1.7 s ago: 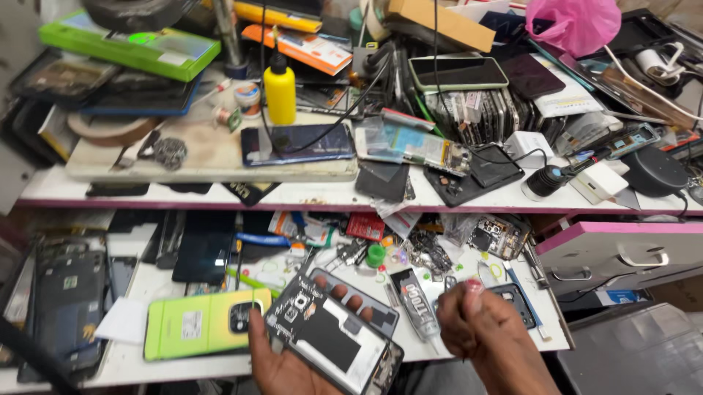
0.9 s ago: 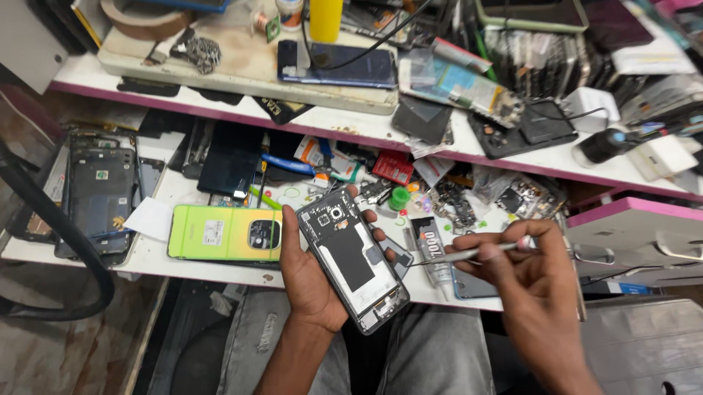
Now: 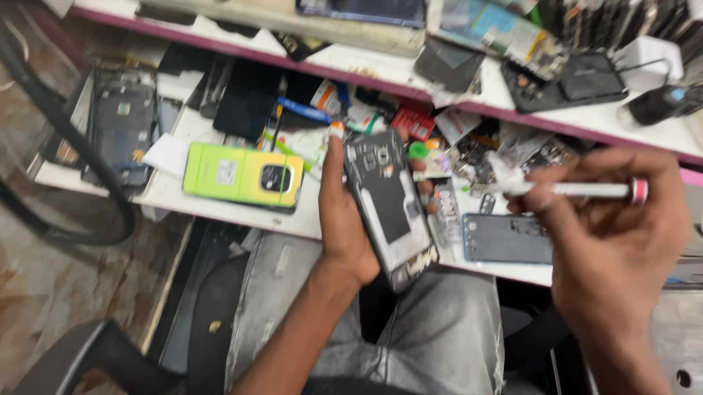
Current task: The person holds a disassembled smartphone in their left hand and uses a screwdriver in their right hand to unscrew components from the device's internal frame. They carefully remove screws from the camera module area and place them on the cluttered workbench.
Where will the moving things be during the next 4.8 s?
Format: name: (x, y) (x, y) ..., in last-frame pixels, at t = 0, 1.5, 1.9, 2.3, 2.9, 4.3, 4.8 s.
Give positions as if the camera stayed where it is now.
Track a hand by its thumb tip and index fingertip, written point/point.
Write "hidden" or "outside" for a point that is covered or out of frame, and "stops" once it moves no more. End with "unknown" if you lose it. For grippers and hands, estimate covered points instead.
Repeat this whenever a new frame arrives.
black smartphone with back cover removed: (389, 208) (416, 229) (411, 227) (408, 225) (409, 227) (390, 242) (393, 243)
silver precision screwdriver with red cap: (566, 190) (456, 211) (449, 197) (437, 181) (449, 192) (454, 178) (435, 198)
left hand: (327, 139)/(404, 131) (366, 170)/(423, 162) (362, 166)/(421, 164) (358, 166)/(416, 165) (356, 163)/(423, 175) (339, 183)/(399, 182) (342, 182)/(410, 179)
right hand: (538, 190)/(591, 166) (438, 210)/(458, 201) (433, 204)/(458, 188) (430, 198)/(438, 159) (441, 199)/(460, 169) (442, 185)/(460, 165) (429, 203)/(440, 182)

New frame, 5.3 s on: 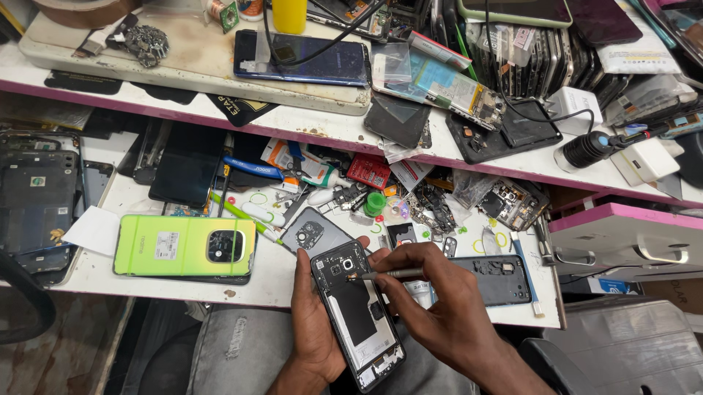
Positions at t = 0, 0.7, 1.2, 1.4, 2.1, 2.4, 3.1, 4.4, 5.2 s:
silver precision screwdriver with red cap: (393, 274) (393, 272) (383, 265) (388, 262) (400, 263) (416, 248) (404, 250) (403, 261) (398, 256)
left hand: (296, 253)/(368, 240) (295, 254)/(360, 239) (290, 253)/(355, 236) (294, 252)/(361, 235) (291, 249)/(358, 232) (277, 250)/(345, 225) (287, 253)/(361, 245) stops
right hand: (382, 283)/(390, 263) (379, 275)/(395, 273) (386, 279)/(389, 248) (395, 274)/(394, 237) (393, 272)/(406, 243) (415, 250)/(428, 225) (399, 256)/(409, 235) (393, 266)/(407, 245) (395, 269)/(408, 242)

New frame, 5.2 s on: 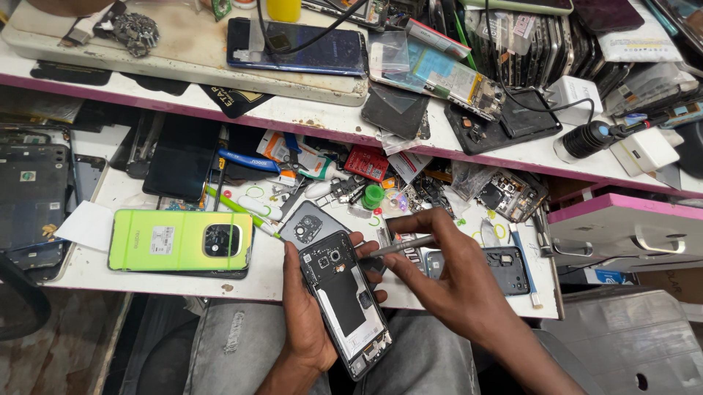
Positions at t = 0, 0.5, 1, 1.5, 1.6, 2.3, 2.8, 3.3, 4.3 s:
black smartphone with back cover removed: (345, 304) (346, 305) (347, 304) (342, 303) (345, 307) (347, 308) (365, 322) (359, 317) (361, 315)
silver precision screwdriver with red cap: (397, 248) (395, 251) (402, 248) (408, 241) (408, 240) (441, 221) (432, 246) (419, 247) (417, 249)
left hand: (284, 248)/(359, 237) (286, 247)/(360, 237) (286, 248)/(360, 238) (278, 247)/(353, 235) (281, 248)/(359, 236) (287, 248)/(362, 245) (311, 252)/(388, 262) (306, 250)/(383, 259) (311, 254)/(382, 256)
right hand: (394, 262)/(407, 235) (402, 264)/(391, 229) (399, 253)/(407, 227) (408, 243)/(418, 220) (404, 243)/(415, 220) (435, 216)/(448, 195) (421, 240)/(436, 222) (412, 245)/(428, 231) (411, 241)/(428, 246)

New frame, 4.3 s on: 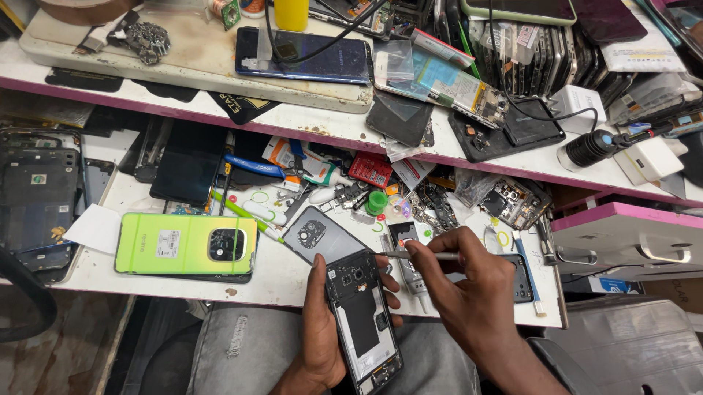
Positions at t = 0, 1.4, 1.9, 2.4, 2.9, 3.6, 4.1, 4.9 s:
silver precision screwdriver with red cap: (421, 256) (417, 244) (418, 242) (416, 243) (415, 244) (413, 247) (414, 247) (403, 251)
left hand: (315, 259)/(385, 262) (314, 256)/(384, 266) (301, 256)/(368, 252) (306, 255)/(379, 253) (308, 254)/(380, 255) (308, 255)/(380, 256) (306, 255)/(379, 255) (298, 255)/(370, 252)
right hand: (414, 248)/(432, 253) (412, 251)/(424, 228) (419, 243)/(428, 227) (415, 245)/(423, 230) (415, 247)/(423, 233) (414, 254)/(419, 237) (418, 254)/(421, 235) (407, 258)/(408, 242)

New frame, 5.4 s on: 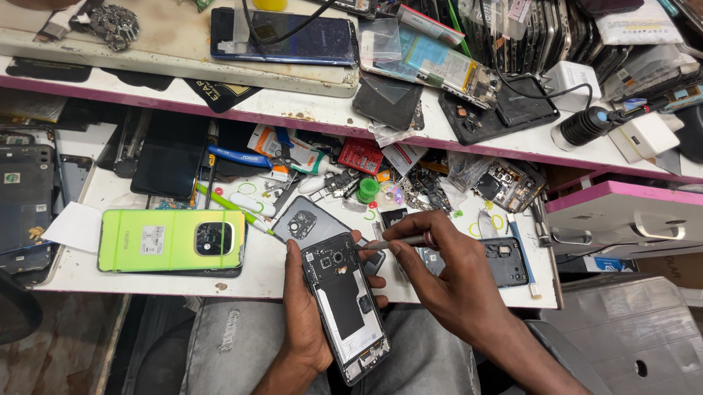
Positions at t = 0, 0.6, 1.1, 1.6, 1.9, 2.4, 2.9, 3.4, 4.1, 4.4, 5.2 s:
right hand: (396, 248)/(400, 233) (393, 241)/(411, 241) (391, 245)/(402, 244) (395, 251)/(405, 239) (397, 248)/(407, 238) (410, 239)/(411, 217) (405, 237)/(408, 230) (402, 238)/(406, 230) (395, 244)/(402, 220) (405, 238)/(406, 213) (402, 235)/(411, 217)

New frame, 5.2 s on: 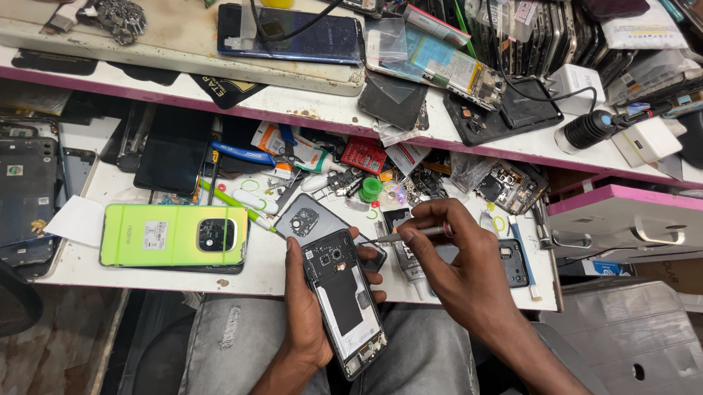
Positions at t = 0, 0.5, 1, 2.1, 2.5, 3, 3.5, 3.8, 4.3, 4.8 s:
black smartphone with back cover removed: (344, 304) (346, 305) (345, 305) (354, 315) (350, 302) (351, 307) (352, 309) (350, 308) (347, 306) (344, 305)
silver precision screwdriver with red cap: (403, 235) (399, 238) (407, 242) (394, 246) (393, 230) (393, 234) (398, 243) (406, 238) (392, 237) (401, 232)
left hand: (287, 243)/(357, 230) (288, 243)/(364, 237) (288, 245)/(363, 240) (310, 251)/(369, 246) (301, 240)/(360, 227) (302, 241)/(364, 235) (304, 242)/(369, 239) (299, 241)/(365, 235) (291, 240)/(362, 235) (290, 240)/(356, 236)
right hand: (406, 235)/(416, 216) (399, 239)/(405, 221) (402, 240)/(411, 226) (387, 249)/(392, 235) (396, 234)/(396, 205) (394, 240)/(395, 204) (398, 249)/(401, 220) (405, 244)/(412, 215) (392, 242)/(396, 217) (402, 235)/(408, 214)

